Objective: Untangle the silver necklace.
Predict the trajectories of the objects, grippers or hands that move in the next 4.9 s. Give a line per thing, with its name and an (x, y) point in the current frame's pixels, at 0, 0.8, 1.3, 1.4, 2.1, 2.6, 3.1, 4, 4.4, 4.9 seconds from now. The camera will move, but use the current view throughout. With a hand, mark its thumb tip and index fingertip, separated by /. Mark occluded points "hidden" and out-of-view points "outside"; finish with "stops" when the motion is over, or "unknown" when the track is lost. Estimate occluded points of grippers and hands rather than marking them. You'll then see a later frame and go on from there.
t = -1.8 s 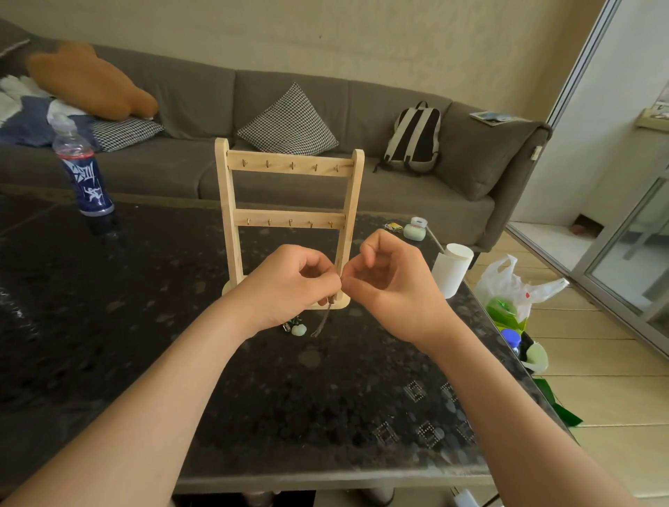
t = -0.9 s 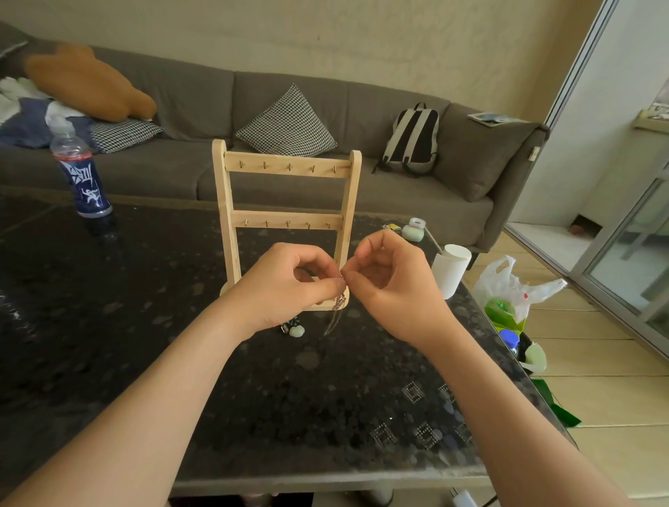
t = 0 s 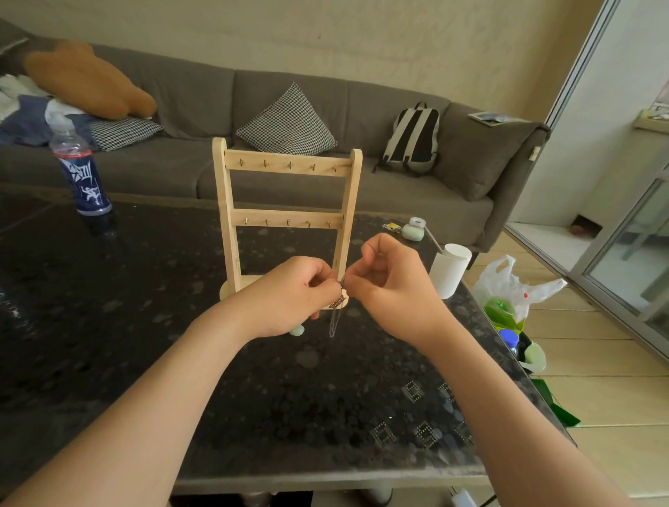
silver chain necklace: (340, 299) (342, 291) (344, 294) (344, 295) (341, 301) (343, 299) (342, 303) (343, 283) stops
left hand: (339, 282)/(339, 295) (342, 272)/(349, 265) (341, 275)/(345, 275) (340, 277)/(344, 277) (341, 277)/(341, 281) (345, 275)/(346, 270) (344, 284)/(355, 272) (341, 265)/(347, 267) (339, 267)/(341, 269) (340, 267)/(342, 272)
right hand: (352, 279)/(366, 271) (360, 274)/(377, 265) (359, 281)/(372, 271) (357, 282)/(368, 271) (350, 284)/(354, 274) (351, 293)/(368, 275) (346, 300)/(355, 287) (355, 275)/(374, 267) (360, 267)/(371, 263) (351, 273)/(352, 266)

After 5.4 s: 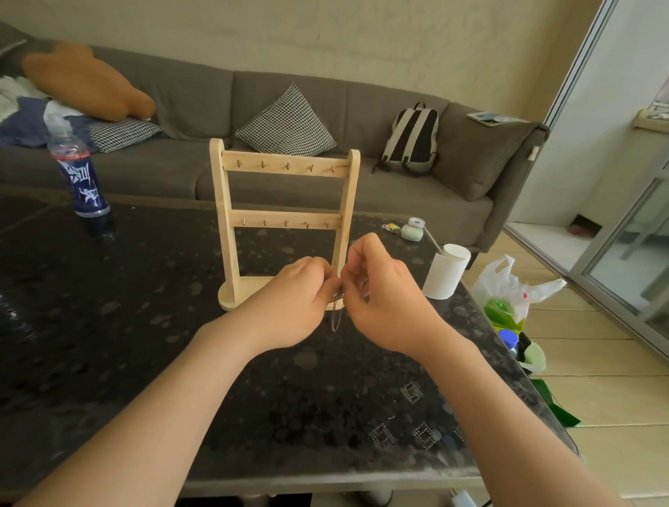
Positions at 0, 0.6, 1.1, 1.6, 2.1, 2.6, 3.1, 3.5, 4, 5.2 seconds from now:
silver chain necklace: (338, 297) (336, 289) (338, 287) (336, 290) (335, 293) (339, 287) (339, 286) (334, 284) (332, 292) (334, 294)
left hand: (341, 279)/(340, 286) (333, 293)/(327, 295) (336, 286)/(333, 284) (336, 283)/(332, 278) (330, 276)/(334, 271) (325, 270)/(339, 276) (337, 278)/(342, 278) (329, 278)/(329, 276) (330, 276)/(335, 273) (333, 282)/(336, 285)
right hand: (348, 286)/(351, 272) (348, 277)/(346, 270) (358, 282)/(331, 280) (343, 275)/(328, 292) (336, 278)/(334, 295) (349, 272)/(343, 283) (347, 274)/(343, 284) (354, 275)/(347, 284) (337, 282)/(338, 290) (343, 290)/(336, 292)

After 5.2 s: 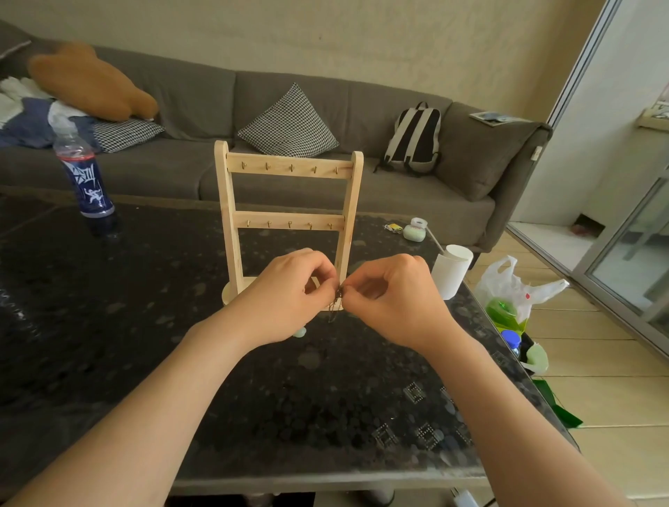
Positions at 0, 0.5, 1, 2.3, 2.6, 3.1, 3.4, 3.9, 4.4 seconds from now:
silver chain necklace: (338, 295) (340, 291) (343, 290) (340, 295) (336, 294) (339, 290) (343, 290) (341, 281) (338, 285)
left hand: (336, 284)/(339, 286) (335, 286)/(331, 290) (342, 281)/(343, 286) (332, 279)/(339, 274) (323, 279)/(342, 286) (333, 282)/(335, 280) (331, 286)/(340, 262) (337, 265)/(349, 255) (337, 270)/(341, 231)
right hand: (346, 291)/(339, 293) (356, 288)/(354, 293) (356, 275)/(353, 282) (349, 283)/(348, 291) (346, 283)/(344, 289) (348, 280)/(344, 285) (353, 280)/(349, 289) (352, 275)/(350, 285) (349, 276)/(345, 285)

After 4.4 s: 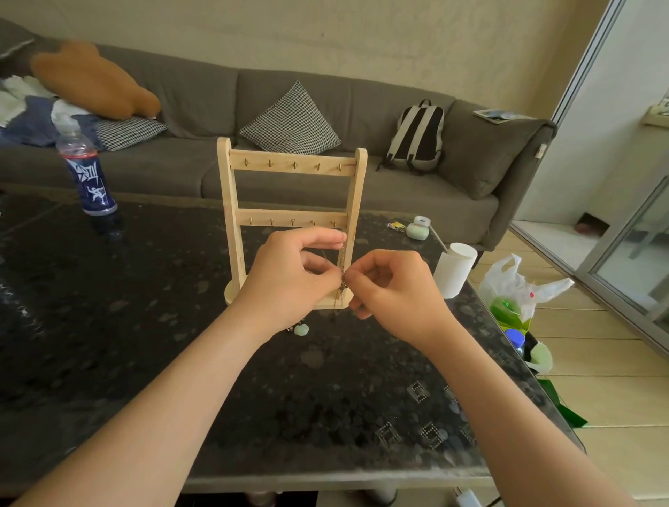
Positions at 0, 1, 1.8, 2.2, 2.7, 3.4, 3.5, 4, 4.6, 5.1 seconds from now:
silver chain necklace: (342, 283) (346, 285) (346, 281) (345, 279) (348, 280) (338, 271) (341, 264) (347, 272) (332, 267) (336, 274)
left hand: (341, 268)/(345, 228) (347, 273)/(346, 228) (348, 264)/(344, 221) (344, 276)/(350, 242) (343, 272)/(343, 276) (328, 267)/(330, 270) (322, 256)/(320, 258) (328, 265)/(344, 275) (314, 241)/(326, 264) (340, 269)/(320, 262)
right hand: (353, 274)/(349, 283) (354, 272)/(349, 283) (357, 267)/(351, 277) (351, 268)/(346, 280) (358, 276)/(346, 293) (356, 261)/(355, 288) (365, 260)/(363, 285) (366, 254)/(356, 265) (342, 263)/(335, 263) (343, 266)/(339, 263)

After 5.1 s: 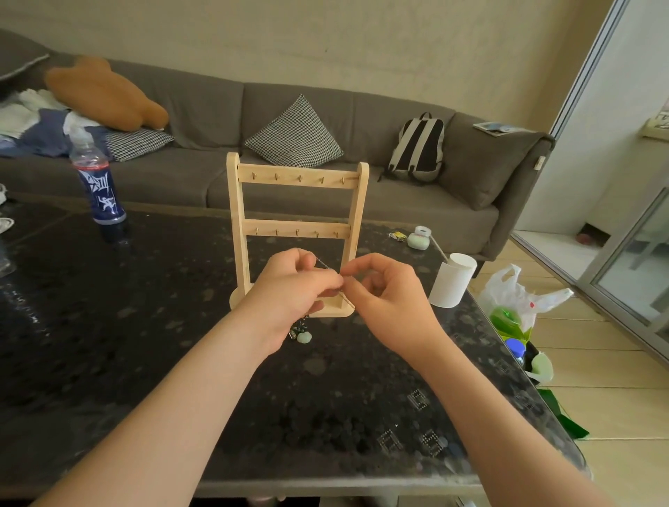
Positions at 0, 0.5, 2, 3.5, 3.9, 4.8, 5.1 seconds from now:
silver chain necklace: (339, 283) (344, 286) (345, 310) (342, 279) (332, 283) (342, 284) (346, 279)
left hand: (343, 279)/(324, 271) (341, 302)/(325, 276) (344, 303)/(337, 278) (340, 258)/(337, 287) (338, 260)/(346, 288) (339, 275)/(343, 277) (339, 274)/(342, 278)
right hand: (346, 275)/(341, 272) (360, 279)/(342, 279) (351, 293)/(347, 302) (365, 266)/(352, 277) (336, 277)/(335, 273) (351, 287)/(342, 281) (355, 281)/(347, 283)

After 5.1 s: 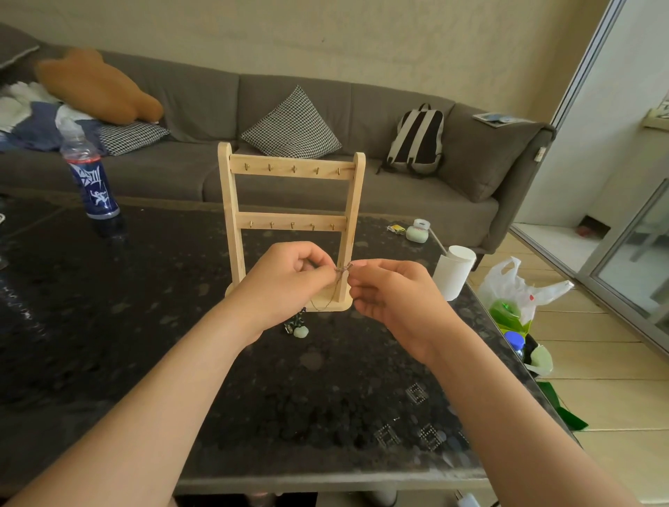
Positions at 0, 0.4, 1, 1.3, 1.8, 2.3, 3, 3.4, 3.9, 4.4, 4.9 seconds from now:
silver chain necklace: (342, 272) (337, 261) (333, 276) (335, 274) (336, 278) (341, 290) (338, 289) (343, 299) (339, 301) (334, 302) (349, 272)
left hand: (334, 267)/(338, 271) (341, 262)/(337, 264) (327, 260)/(336, 264) (328, 266)/(338, 264) (336, 272)/(344, 269) (343, 280)/(342, 279) (338, 281)/(339, 279) (349, 298)/(350, 295) (339, 281)/(341, 287) (332, 269)/(336, 280) (322, 256)/(325, 249)
right hand: (352, 274)/(343, 276) (358, 267)/(352, 265) (357, 268)/(345, 262) (348, 270)/(335, 274) (344, 277)/(336, 277) (352, 279)/(343, 286) (345, 282)/(340, 285) (345, 290)/(352, 301) (346, 285)/(341, 295) (349, 287)/(343, 296) (364, 272)/(357, 284)

